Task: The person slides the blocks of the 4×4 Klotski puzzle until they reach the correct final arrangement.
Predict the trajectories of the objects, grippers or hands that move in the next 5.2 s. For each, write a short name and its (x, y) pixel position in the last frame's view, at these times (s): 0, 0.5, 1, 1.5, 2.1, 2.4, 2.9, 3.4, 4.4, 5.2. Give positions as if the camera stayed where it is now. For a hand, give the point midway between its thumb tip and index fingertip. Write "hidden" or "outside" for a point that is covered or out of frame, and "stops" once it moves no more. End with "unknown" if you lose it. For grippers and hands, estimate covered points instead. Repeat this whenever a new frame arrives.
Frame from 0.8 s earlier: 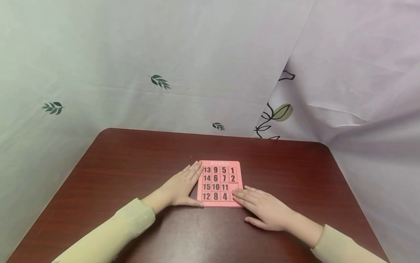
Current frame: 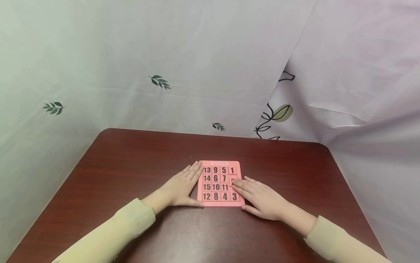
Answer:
pink number 1 tile: (232, 170) (232, 170) (232, 171) (233, 180) stops
pink number 5 tile: (224, 170) (224, 170) (224, 170) (224, 170) (224, 171) (224, 171) (233, 171) hidden hidden hidden
pink number 13 tile: (207, 169) (207, 169) (207, 169) (207, 169) (207, 169) (207, 169) (207, 169) (207, 169) (207, 169) (215, 170)
right hand: (234, 199) (235, 203) (233, 184) (234, 194) (224, 185) (223, 185) (231, 183) (215, 183) stops

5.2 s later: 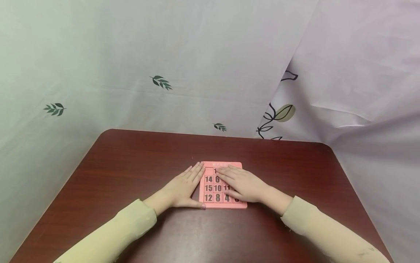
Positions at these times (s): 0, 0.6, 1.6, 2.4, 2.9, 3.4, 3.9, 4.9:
pink number 15 tile: (209, 188) (209, 188) (209, 188) (209, 179) stops
pink number 12 tile: (209, 198) (209, 198) (209, 198) (209, 198) (209, 198) (208, 197) (209, 188) (208, 188)
right hand: (217, 185) (213, 194) (211, 195) (210, 195) (210, 205) (211, 211) (210, 203) (215, 213)

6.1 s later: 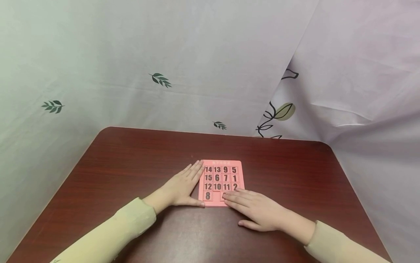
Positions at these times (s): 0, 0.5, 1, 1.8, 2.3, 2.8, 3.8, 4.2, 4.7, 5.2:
pink number 3 tile: hidden hidden (236, 196) (227, 196) stops
pink number 2 tile: (236, 187) (236, 187) (236, 187) (236, 187) (236, 187) (236, 197) stops
pink number 1 tile: (234, 178) (234, 178) (234, 178) (234, 178) (234, 178) (234, 178) (235, 185) stops
right hand: (229, 215) (220, 214) (236, 213) (228, 213) (236, 202) (238, 211) unknown

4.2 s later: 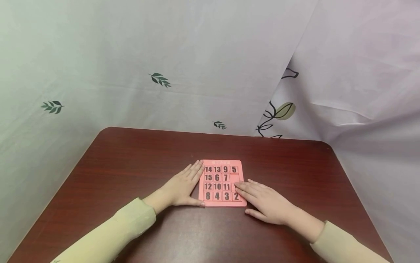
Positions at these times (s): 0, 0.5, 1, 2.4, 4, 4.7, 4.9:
right hand: (237, 202) (236, 189) (234, 182) (225, 183) (223, 182) (219, 183) (213, 182)

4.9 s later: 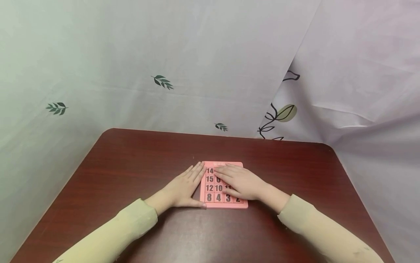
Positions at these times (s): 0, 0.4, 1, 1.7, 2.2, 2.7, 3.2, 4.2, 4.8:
pink number 14 tile: (210, 171) (211, 171) (218, 171) stops
pink number 15 tile: (210, 179) (210, 179) (210, 179) (210, 178) (211, 172) stops
pink number 12 tile: (209, 188) (209, 188) (209, 188) (209, 188) (209, 188) (209, 188) (210, 179) stops
pink number 8 tile: (209, 197) (209, 197) (209, 197) (209, 197) (209, 197) (209, 197) (209, 197) (210, 197) (210, 188)
right hand: (215, 184) (211, 183) (219, 184) (210, 191) (210, 183) (212, 198) (213, 191) (212, 211) (213, 201)

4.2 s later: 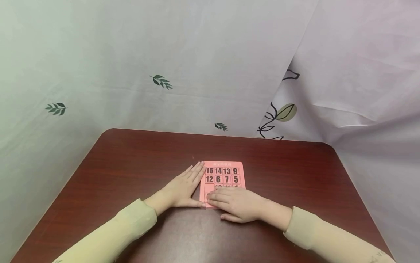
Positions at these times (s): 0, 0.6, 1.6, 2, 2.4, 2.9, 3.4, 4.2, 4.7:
pink number 3 tile: hidden hidden hidden hidden (228, 198) (227, 198) (228, 197) (222, 197) (217, 196)
pink number 8 tile: (209, 197) (209, 188) stops
pink number 4 tile: (218, 198) (218, 198) (209, 197) stops
right hand: (211, 211) (212, 201) (211, 210) (220, 209) (232, 212) (227, 212) stops

